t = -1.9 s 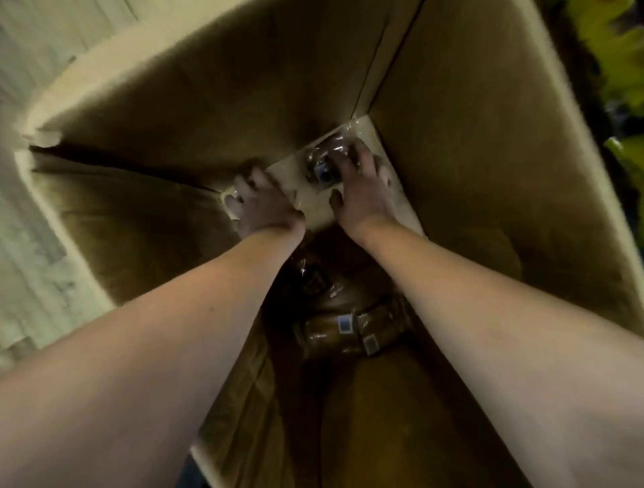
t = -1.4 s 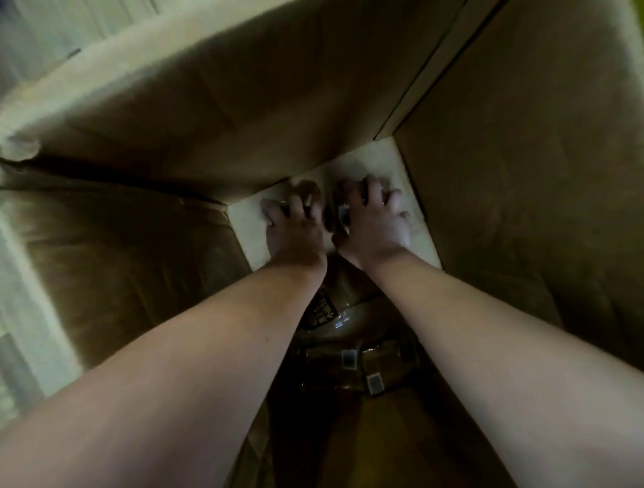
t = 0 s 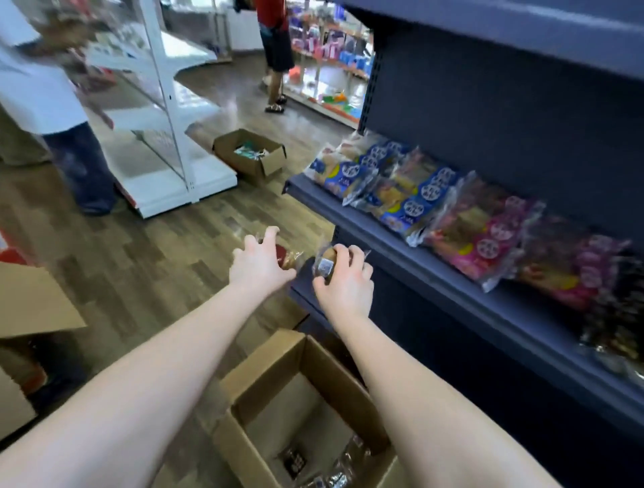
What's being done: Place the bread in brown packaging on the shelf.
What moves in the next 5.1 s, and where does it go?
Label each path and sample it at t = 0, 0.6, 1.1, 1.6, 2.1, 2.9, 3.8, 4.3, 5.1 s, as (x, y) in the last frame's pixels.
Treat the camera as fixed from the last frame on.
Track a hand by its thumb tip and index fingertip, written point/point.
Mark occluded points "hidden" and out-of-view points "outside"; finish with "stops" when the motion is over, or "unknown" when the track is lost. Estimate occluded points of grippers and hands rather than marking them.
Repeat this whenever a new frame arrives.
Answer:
small bread in brown wrapper: (284, 258) (448, 214) outside outside outside outside outside outside outside
small bread in brown wrapper: (331, 263) (489, 239) outside outside outside outside outside outside hidden
left hand: (297, 271)/(276, 231) (443, 233)/(410, 189) (624, 266)/(571, 210) outside outside outside outside outside outside
right hand: (320, 276)/(337, 246) (489, 258)/(520, 222) outside outside outside outside outside outside outside

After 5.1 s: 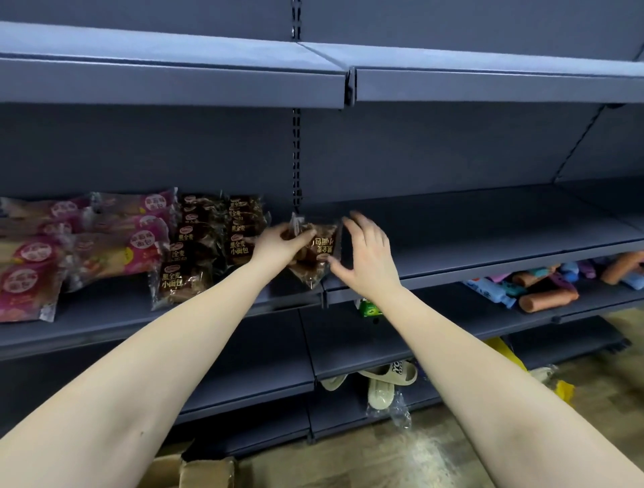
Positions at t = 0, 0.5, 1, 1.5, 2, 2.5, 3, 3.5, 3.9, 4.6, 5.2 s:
small bread in brown wrapper: (314, 248) (286, 231) (244, 245) (249, 255) (247, 258) (245, 259) (246, 258) (249, 263) stops
small bread in brown wrapper: hidden hidden hidden (314, 264) (314, 264) (314, 264) (314, 264) (306, 260) (318, 259) (269, 222) (306, 200)
left hand: (316, 227)/(304, 227) (272, 234)/(271, 238) (247, 239)/(232, 217) (223, 261)/(192, 232) (217, 286)/(197, 273) (205, 259)/(192, 253) (216, 261)/(189, 241) (231, 275)/(215, 243) (306, 256)/(287, 225) (234, 250)/(224, 226) (240, 223)/(239, 208)
right hand: (328, 255)/(346, 222) (278, 249)/(304, 229) (270, 257)/(256, 213) (265, 289)/(269, 257) (256, 289)/(243, 254) (255, 284)/(242, 252) (247, 272)/(236, 242) (296, 273)/(321, 236) (313, 288)/(325, 239) (283, 248)/(282, 209) (319, 217)/(320, 192)

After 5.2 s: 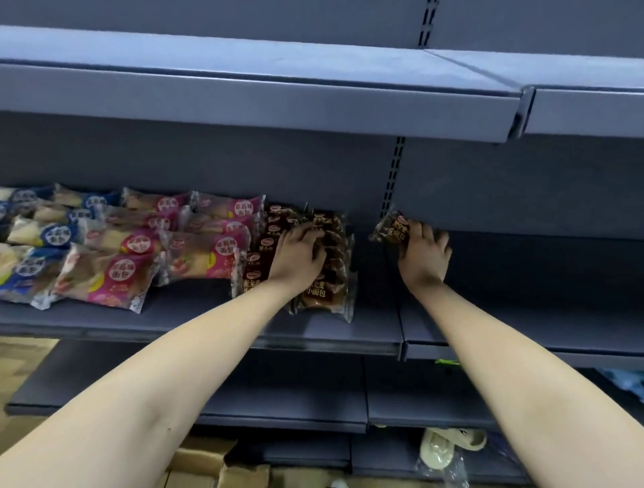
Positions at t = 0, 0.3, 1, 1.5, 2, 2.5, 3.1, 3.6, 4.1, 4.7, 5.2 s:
small bread in brown wrapper: (397, 229) (380, 234) (364, 222) stops
small bread in brown wrapper: hidden hidden hidden hidden hidden outside outside outside outside outside (86, 481)
left hand: (321, 245)/(322, 228) (344, 228)/(339, 212) (340, 224)/(330, 212) (270, 213)/(264, 200) (75, 313)/(75, 296) outside outside outside outside outside outside/(36, 482)
right hand: (407, 248)/(413, 220) (398, 249)/(387, 218) (365, 241)/(367, 203) (312, 192)/(310, 168) (123, 285)/(127, 268) (68, 465)/(72, 430) outside outside outside outside outside/(74, 478)

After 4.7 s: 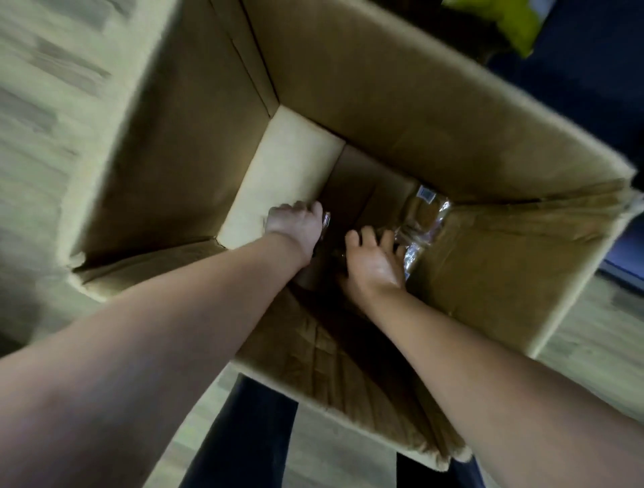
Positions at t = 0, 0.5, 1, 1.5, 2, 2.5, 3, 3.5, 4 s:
small bread in brown wrapper: (313, 225) (217, 108) hidden hidden hidden hidden hidden hidden hidden
small bread in brown wrapper: (362, 258) (377, 2) hidden hidden hidden hidden hidden hidden hidden
left hand: (306, 241)/(306, 210) (251, 150)/outside unknown
right hand: (343, 272)/(352, 236) (301, 40)/outside unknown

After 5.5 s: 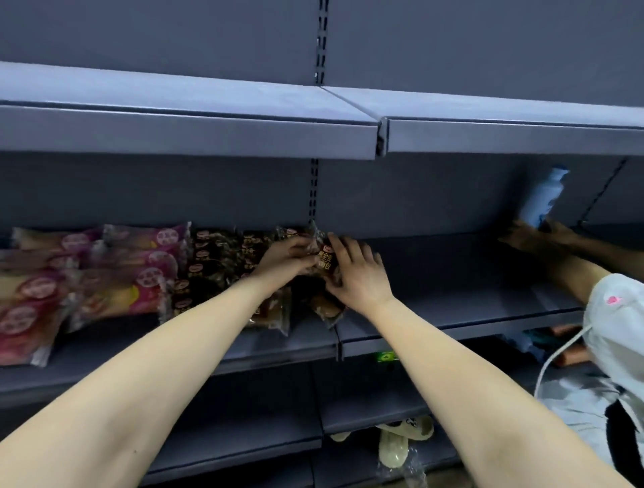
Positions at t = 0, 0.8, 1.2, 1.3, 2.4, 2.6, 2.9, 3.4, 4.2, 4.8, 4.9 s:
small bread in brown wrapper: (326, 306) (326, 306) (326, 306) (326, 306) (342, 301) (341, 294) (343, 274) (337, 278) (317, 261) (298, 255) (296, 255)
small bread in brown wrapper: (324, 258) (294, 245) (289, 245) (289, 245) (294, 242) stops
left hand: (318, 259)/(316, 244) (269, 253)/(258, 232) (268, 253)/(255, 235) (269, 252)/(254, 234) (343, 326)/(341, 288) (348, 305)/(330, 270) (355, 294)/(326, 240) (333, 288)/(326, 240) (289, 249)/(287, 235) (262, 256)/(256, 240) (263, 257)/(257, 241)
right hand: (327, 283)/(334, 235) (308, 259)/(301, 224) (296, 260)/(292, 225) (294, 263)/(291, 224) (364, 299)/(365, 267) (357, 300)/(356, 266) (343, 267)/(343, 263) (338, 270)/(345, 239) (333, 274)/(324, 241) (313, 269)/(297, 240) (310, 273)/(297, 240)

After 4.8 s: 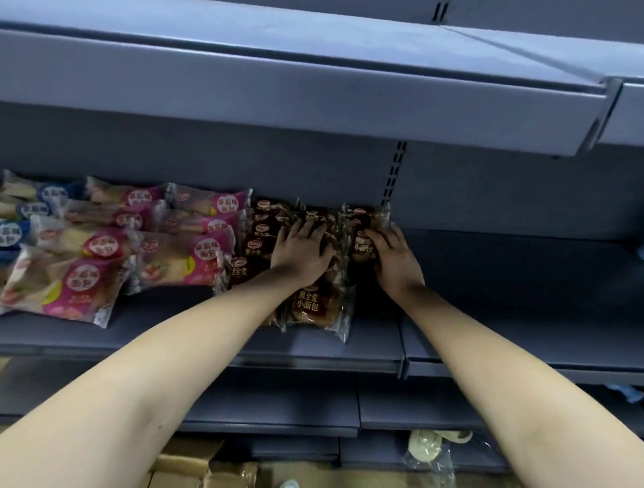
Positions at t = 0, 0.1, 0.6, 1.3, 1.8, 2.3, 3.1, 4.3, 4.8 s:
small bread in brown wrapper: (369, 244) (368, 244) (365, 249) (361, 299) hidden hidden hidden hidden hidden
left hand: (329, 240)/(323, 219) (329, 241)/(323, 220) (291, 246)/(289, 227) (57, 421)/(68, 389) outside outside outside outside outside
right hand: (383, 261)/(369, 225) (379, 265)/(369, 225) (362, 248)/(359, 213) (153, 398)/(137, 366) outside outside outside outside outside

